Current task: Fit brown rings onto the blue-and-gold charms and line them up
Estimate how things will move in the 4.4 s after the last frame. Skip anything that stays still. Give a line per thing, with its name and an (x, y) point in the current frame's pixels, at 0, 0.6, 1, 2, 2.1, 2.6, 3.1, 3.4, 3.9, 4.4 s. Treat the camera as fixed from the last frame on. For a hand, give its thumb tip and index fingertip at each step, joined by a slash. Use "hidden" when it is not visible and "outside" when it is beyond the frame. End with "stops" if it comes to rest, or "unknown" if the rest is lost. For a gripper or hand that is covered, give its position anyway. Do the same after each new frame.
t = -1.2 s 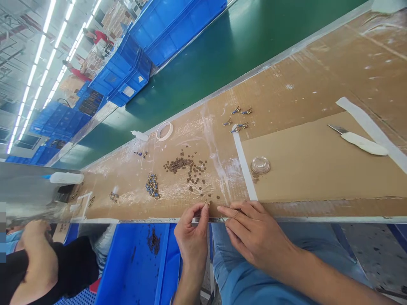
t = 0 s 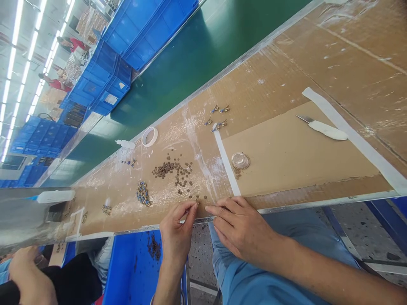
blue-and-gold charm: (197, 202) (197, 200) (198, 205) (195, 158) (200, 145) (204, 136) stops
small brown ring: (198, 203) (198, 201) (200, 207) (196, 159) (202, 146) hidden hidden hidden hidden hidden
left hand: (195, 205)/(198, 206) (198, 204)/(200, 206) (196, 210)/(194, 208) (192, 160)/(191, 163) (200, 144)/(197, 147) (181, 187)/(184, 188) (202, 202)/(204, 200) (199, 202)/(204, 199) (198, 207)/(203, 200) (201, 207)/(207, 199)
right hand: (216, 224)/(214, 224) (216, 225)/(214, 223) (218, 213)/(210, 214) (217, 216)/(206, 218) (217, 213)/(207, 214) stops

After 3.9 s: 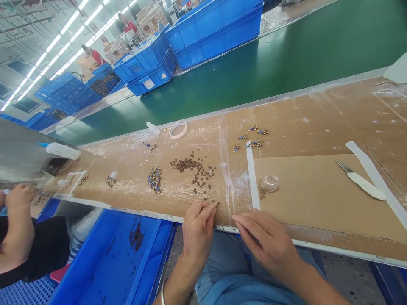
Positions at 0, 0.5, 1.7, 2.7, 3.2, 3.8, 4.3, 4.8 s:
blue-and-gold charm: hidden hidden hidden (234, 180) (258, 172) (270, 171) (248, 176) (216, 200)
left hand: (213, 209)/(220, 205) (217, 210)/(225, 205) (159, 162)/(157, 158) (236, 182)/(232, 178) (257, 176)/(252, 171) (269, 173)/(266, 174) (248, 179)/(243, 177) (214, 204)/(214, 201)
right hand: (241, 223)/(232, 219) (241, 223)/(231, 219) (243, 226)/(232, 221) (242, 221)/(236, 222) (240, 219)/(239, 224) (242, 219)/(242, 224) (245, 220)/(242, 224) (238, 218)/(234, 221)

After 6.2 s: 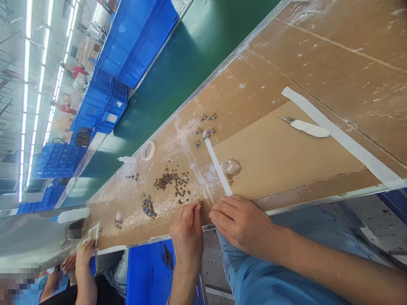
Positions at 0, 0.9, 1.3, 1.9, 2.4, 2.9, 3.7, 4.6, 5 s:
blue-and-gold charm: (200, 203) (205, 217) (210, 222) (213, 226) (217, 231) (218, 233) (216, 232) (223, 243) (222, 243)
small brown ring: (201, 203) (202, 221) (203, 227) (204, 232) (209, 239) (209, 242) (207, 241) (210, 254) (209, 254)
left hand: (197, 205)/(199, 204) (197, 231)/(199, 224) (198, 237)/(201, 232) (197, 245)/(201, 241) (199, 252)/(206, 250) (201, 252)/(206, 252) (201, 252)/(203, 250) (204, 287)/(216, 273) (203, 284)/(212, 275)
right hand: (215, 218)/(213, 220) (209, 219)/(202, 220) (209, 227)/(204, 229) (210, 232)/(203, 233) (211, 238)/(205, 242) (214, 239)/(209, 247) (213, 241)/(206, 244) (215, 243)/(205, 248) (215, 244)/(204, 251)

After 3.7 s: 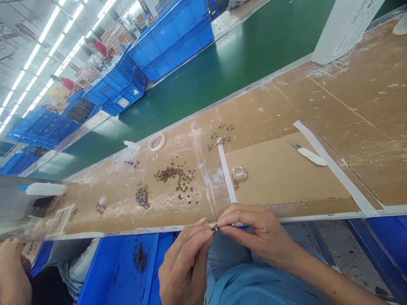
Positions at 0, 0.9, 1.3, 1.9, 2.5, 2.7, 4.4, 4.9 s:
blue-and-gold charm: (214, 229) (220, 239) (220, 239) (215, 233) (217, 238) (217, 237) (204, 138) (204, 138)
small brown ring: (216, 229) (219, 239) (217, 239) (213, 235) (215, 237) (216, 237) hidden hidden
left hand: (205, 239)/(212, 235) (210, 267)/(224, 255) (208, 265)/(222, 254) (209, 245)/(211, 241) (210, 248)/(214, 243) (209, 248)/(214, 244) (168, 158)/(168, 159) (136, 183)/(135, 180)
right hand: (222, 228)/(215, 230) (224, 230)/(216, 232) (223, 232)/(215, 234) (219, 233)/(213, 233) (222, 237)/(214, 238) (221, 237)/(212, 239) unknown

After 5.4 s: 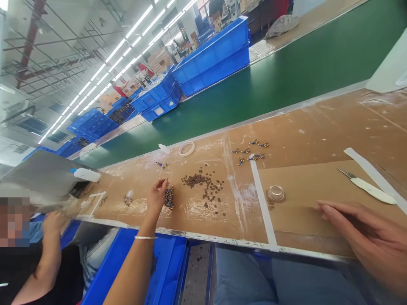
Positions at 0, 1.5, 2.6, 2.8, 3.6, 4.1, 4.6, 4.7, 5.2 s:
blue-and-gold charm: (167, 180) (293, 182) (294, 185) (258, 191) (207, 209) (207, 213) (213, 211) (215, 210) (220, 209)
left hand: (170, 178)/(169, 181) (266, 186)/(261, 184) (263, 187)/(259, 187) (238, 198)/(231, 194) (207, 213)/(204, 212) (208, 218)/(206, 216) (213, 216)/(214, 217) (213, 215)/(214, 217) (216, 212)/(215, 215)
right hand: (325, 209)/(318, 203) (343, 201)/(329, 200) (356, 202)/(345, 200) (348, 210)/(343, 207) (229, 208)/(220, 207) (227, 211)/(219, 213) (244, 221)/(233, 218) (248, 222)/(237, 221) (251, 222)/(241, 221)

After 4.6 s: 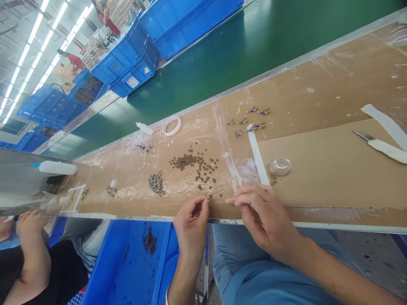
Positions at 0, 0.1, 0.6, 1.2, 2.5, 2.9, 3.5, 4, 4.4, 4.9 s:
blue-and-gold charm: (208, 197) (209, 196) (212, 195) (213, 195) (225, 205) (228, 133) stops
small brown ring: (211, 197) (211, 197) (211, 196) (211, 196) (224, 204) (228, 134) hidden hidden hidden hidden
left hand: (207, 201)/(208, 201) (207, 200)/(208, 201) (211, 196)/(209, 198) (212, 194)/(211, 199) (220, 208)/(222, 207) (226, 132)/(226, 135) (217, 198)/(220, 194) (217, 198)/(221, 197) (219, 196)/(224, 204) (216, 208)/(222, 209)
right hand: (245, 204)/(233, 204) (249, 205)/(237, 206) (253, 204)/(242, 205) (252, 203)/(243, 204) (245, 209)/(239, 204) (247, 201)/(235, 203) (248, 204)/(239, 202) (248, 203)/(239, 201) (249, 203)/(238, 201) (245, 204)/(235, 205)

